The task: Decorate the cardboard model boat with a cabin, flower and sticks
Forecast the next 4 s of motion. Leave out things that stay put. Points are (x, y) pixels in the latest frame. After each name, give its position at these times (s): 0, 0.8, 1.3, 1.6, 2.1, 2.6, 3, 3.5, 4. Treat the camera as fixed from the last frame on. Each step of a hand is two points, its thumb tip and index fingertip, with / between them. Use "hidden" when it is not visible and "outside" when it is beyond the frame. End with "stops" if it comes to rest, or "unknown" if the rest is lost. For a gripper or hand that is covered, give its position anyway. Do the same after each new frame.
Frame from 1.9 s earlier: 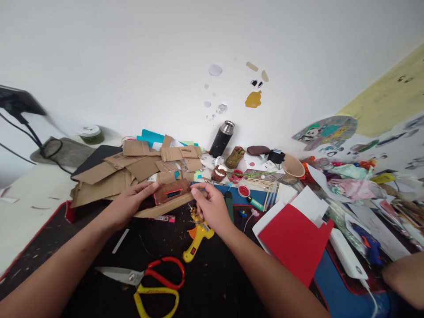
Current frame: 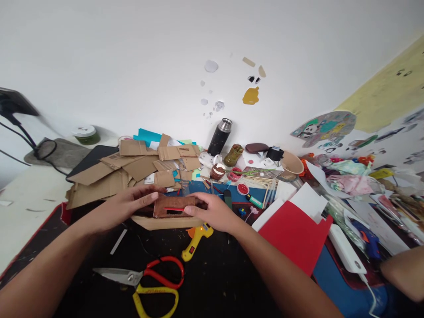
left hand: (164, 193)/(169, 193) (173, 202)/(173, 201) (165, 199)/(169, 194) (164, 200)/(168, 192) (166, 202)/(170, 193) (167, 202)/(170, 197) (167, 201)/(170, 196) (168, 203)/(171, 198) (165, 211)/(171, 197)
right hand: (182, 208)/(182, 204) (180, 216)/(181, 203) (177, 211)/(180, 193) (177, 210)/(179, 187) (177, 209)/(179, 190) (178, 209)/(180, 192) stops

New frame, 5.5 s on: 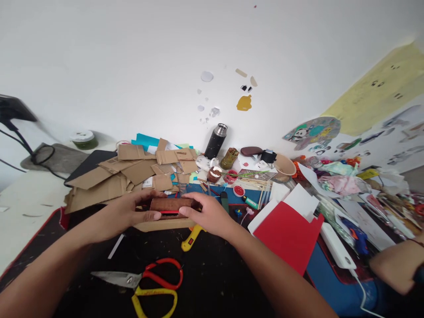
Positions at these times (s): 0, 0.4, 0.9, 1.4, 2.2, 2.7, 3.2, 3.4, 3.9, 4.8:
cardboard model boat with brown cabin: (170, 212) (170, 212) (163, 200) (164, 191) (182, 198) stops
left hand: (163, 212)/(166, 196) (162, 213)/(166, 196) (156, 200)/(160, 188) (158, 192)/(159, 182) (168, 192)/(172, 184) (174, 194)/(175, 189) (176, 196)/(174, 191) (175, 196)/(174, 190) (176, 196)/(173, 192) (177, 205)/(175, 191)
right hand: (177, 210)/(178, 198) (177, 209)/(179, 197) (204, 188)/(200, 192) (183, 213)/(182, 220) (196, 198)/(187, 208) (194, 201)/(189, 208) (194, 202)/(186, 207) (193, 202)/(185, 208) (192, 201)/(183, 209) (192, 201)/(184, 212)

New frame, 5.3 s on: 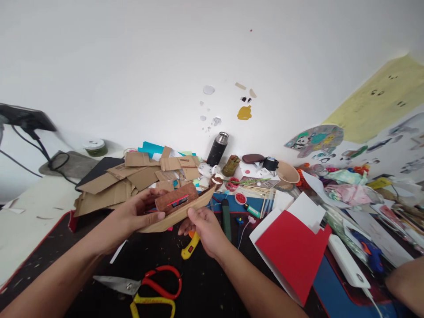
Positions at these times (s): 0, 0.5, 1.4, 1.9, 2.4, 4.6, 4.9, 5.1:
cardboard model boat with brown cabin: (178, 205) (166, 199) (169, 200) hidden hidden (176, 258) (175, 246) (166, 193)
left hand: (169, 210)/(169, 194) (158, 200)/(161, 190) (159, 199)/(162, 190) unknown
right hand: (188, 208)/(180, 221) (192, 219)/(183, 222) (200, 227)/(203, 249) (251, 208)/(250, 225) (214, 212)/(207, 224) (186, 230)/(165, 249) unknown

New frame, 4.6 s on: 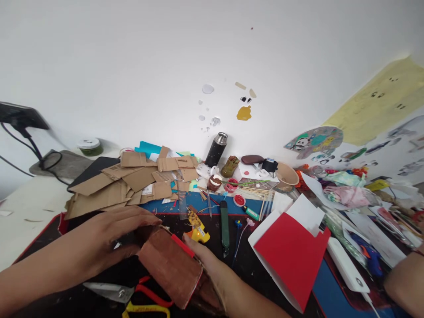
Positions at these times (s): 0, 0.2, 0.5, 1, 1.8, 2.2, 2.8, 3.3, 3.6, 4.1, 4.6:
cardboard model boat with brown cabin: (171, 265) (170, 252) (162, 196) (172, 196) stops
small white strip: (117, 246) (117, 246) (117, 246) (117, 246) (114, 248) (103, 240) (172, 243) (174, 240) (174, 240) (174, 255) (190, 274)
left hand: (141, 241)/(161, 223) (131, 234)/(147, 213) (138, 203)/(136, 191) (153, 206)/(148, 200) (113, 250)/(106, 256) (105, 242)/(94, 251) (172, 245)/(169, 241) (173, 238)/(165, 241) (175, 241)/(166, 241) (174, 247)/(165, 250) (189, 265)/(183, 269)

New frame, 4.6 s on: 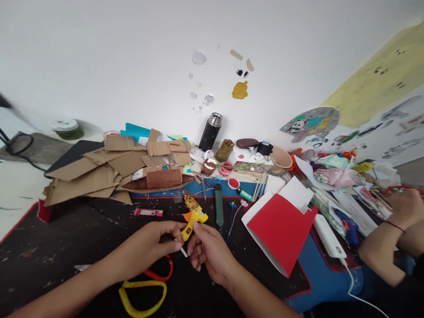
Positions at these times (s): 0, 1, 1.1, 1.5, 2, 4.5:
small white strip: (184, 252) (166, 179) (166, 177) (165, 170) (163, 165) (164, 164)
yellow hot glue gun: (195, 216) (195, 218) (193, 216) (193, 210) (188, 197) (191, 192)
left hand: (183, 244)/(178, 248) (168, 173)/(160, 176) unknown
right hand: (193, 218)/(187, 234) (181, 232)/(175, 235) (179, 231)/(172, 232) (187, 215)/(172, 220) (185, 197)/(168, 202) (179, 189)/(177, 202)

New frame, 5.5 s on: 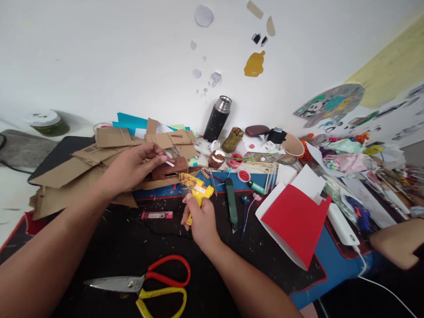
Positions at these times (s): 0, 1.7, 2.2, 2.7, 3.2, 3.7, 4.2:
yellow hot glue gun: (197, 191) (188, 193) (187, 193) (202, 193) (201, 190) (201, 189) (204, 196)
right hand: (185, 190)/(182, 205) (175, 195)/(174, 207) (172, 196)/(171, 208) (188, 193)/(183, 204) (190, 189)/(184, 198) (190, 188)/(184, 196) (197, 197)/(185, 203)

